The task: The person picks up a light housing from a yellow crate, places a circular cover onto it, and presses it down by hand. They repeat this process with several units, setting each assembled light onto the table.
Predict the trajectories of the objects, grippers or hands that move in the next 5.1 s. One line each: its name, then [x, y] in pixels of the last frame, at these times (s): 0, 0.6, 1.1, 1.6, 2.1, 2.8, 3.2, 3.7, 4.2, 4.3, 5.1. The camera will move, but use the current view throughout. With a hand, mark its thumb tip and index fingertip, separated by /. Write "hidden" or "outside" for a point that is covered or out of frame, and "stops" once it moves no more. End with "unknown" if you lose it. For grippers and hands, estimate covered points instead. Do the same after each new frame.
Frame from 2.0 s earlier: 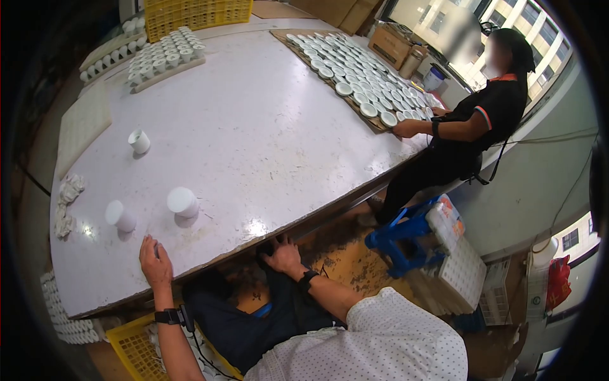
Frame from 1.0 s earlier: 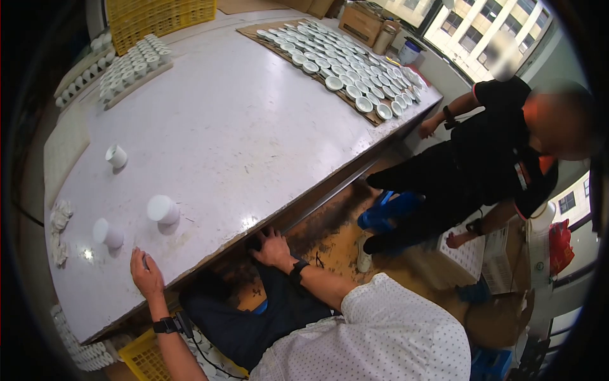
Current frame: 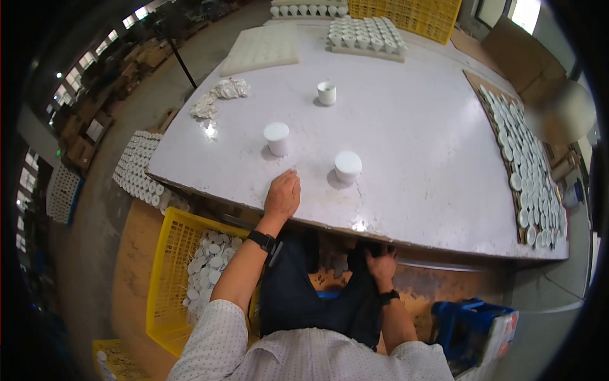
right hand: [365, 251]/[385, 240] [369, 245]/[379, 239] [361, 242]/[367, 238] [365, 246]/[372, 239] [365, 241]/[374, 237] stops

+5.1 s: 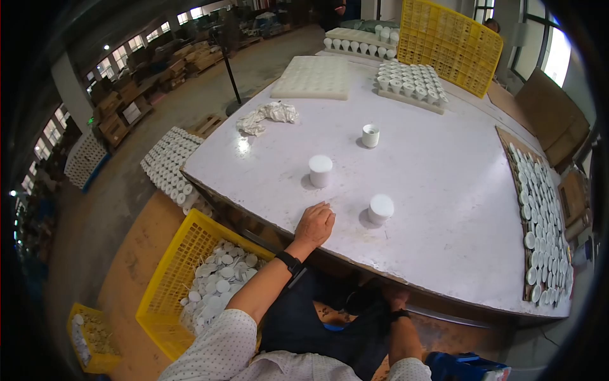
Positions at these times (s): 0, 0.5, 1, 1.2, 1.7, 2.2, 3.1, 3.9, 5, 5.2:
right hand: [380, 279]/[389, 275] [378, 277]/[387, 273] [382, 278]/[391, 273] [383, 279]/[392, 273] [384, 281]/[391, 275] [384, 279]/[391, 274] [381, 283]/[388, 283] [435, 292]/[442, 274] [457, 341]/[511, 284] [464, 332]/[518, 283]

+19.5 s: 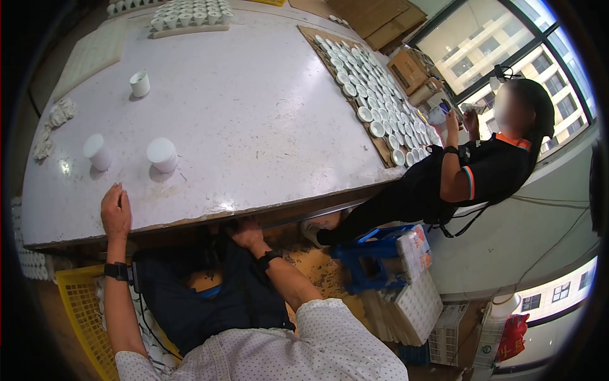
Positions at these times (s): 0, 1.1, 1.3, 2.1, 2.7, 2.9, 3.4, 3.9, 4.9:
left hand: [122, 193]/[120, 186] [121, 192]/[119, 188] [123, 191]/[121, 188] [121, 193]/[121, 189] [124, 191]/[122, 186] [124, 192]/[122, 187] [123, 190]/[122, 184] [124, 188]/[121, 182] [127, 199]/[126, 198]
right hand: [226, 228]/[234, 213] [229, 228]/[237, 212] [231, 235]/[238, 214] [233, 273]/[242, 241] [238, 282]/[245, 258] [245, 280]/[251, 258] [290, 352]/[275, 357] outside [265, 179]/[264, 172]

